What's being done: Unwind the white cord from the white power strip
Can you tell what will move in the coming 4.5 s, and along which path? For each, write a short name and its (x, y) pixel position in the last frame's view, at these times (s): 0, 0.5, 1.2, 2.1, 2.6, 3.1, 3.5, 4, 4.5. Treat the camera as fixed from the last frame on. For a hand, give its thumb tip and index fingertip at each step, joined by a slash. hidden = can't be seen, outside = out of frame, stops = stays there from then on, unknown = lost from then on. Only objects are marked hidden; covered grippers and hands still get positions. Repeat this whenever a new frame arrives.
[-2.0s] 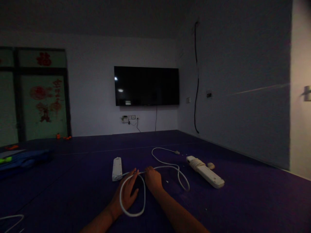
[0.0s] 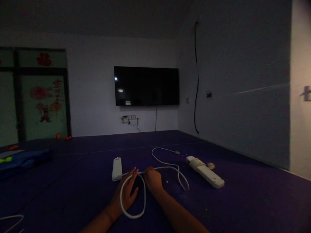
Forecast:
right hand: (147, 173)/(146, 174) (145, 173)/(144, 174) (142, 175)/(141, 174) (140, 176)/(138, 175) (150, 169)/(147, 164) (148, 170)/(145, 165) (140, 178)/(137, 174) (152, 167)/(150, 161) (143, 175)/(139, 171)

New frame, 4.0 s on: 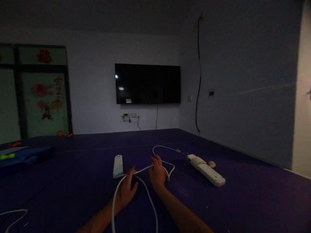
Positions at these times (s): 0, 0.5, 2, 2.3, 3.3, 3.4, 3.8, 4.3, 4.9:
right hand: (153, 165)/(151, 159) (144, 173)/(140, 169) (148, 170)/(144, 167) stops

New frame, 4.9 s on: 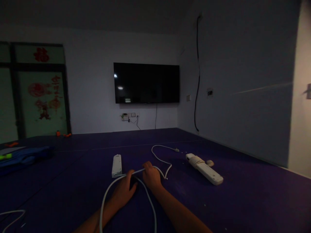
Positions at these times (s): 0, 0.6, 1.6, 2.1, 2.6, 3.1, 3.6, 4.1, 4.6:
white power strip cord: (138, 171) (137, 169) (132, 173) (135, 173) (131, 179) (136, 163) (131, 173) (135, 170) (133, 173)
left hand: (135, 184)/(135, 172) (132, 176)/(129, 173) (130, 176)/(129, 172) (130, 176)/(129, 169) (129, 177)/(125, 162) (135, 181)/(124, 163) (135, 178)/(136, 172) (127, 173)/(131, 169) (131, 174)/(133, 171)
right hand: (146, 171)/(142, 167) (149, 164)/(150, 159) (138, 176)/(136, 171) (142, 171)/(141, 170) (135, 179)/(132, 178) (142, 170)/(139, 166) (137, 176)/(132, 170) (146, 169)/(144, 168) (137, 175)/(137, 176)

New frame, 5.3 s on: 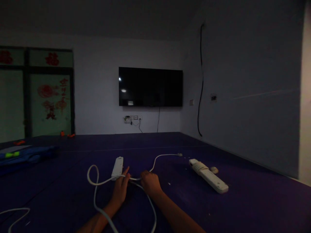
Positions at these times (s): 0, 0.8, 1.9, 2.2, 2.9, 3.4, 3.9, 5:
left hand: (129, 175)/(130, 169) (135, 180)/(136, 178) (129, 173)/(133, 181) (132, 175)/(133, 183) (132, 174)/(133, 187) (131, 175)/(133, 187) (131, 175)/(133, 185) (131, 175)/(132, 183)
right hand: (143, 180)/(142, 179) (139, 182)/(140, 183) (146, 174)/(146, 177) (144, 177)/(144, 179) (145, 176)/(145, 178) (149, 175)/(146, 177) (146, 174)/(145, 175) (144, 178)/(144, 179)

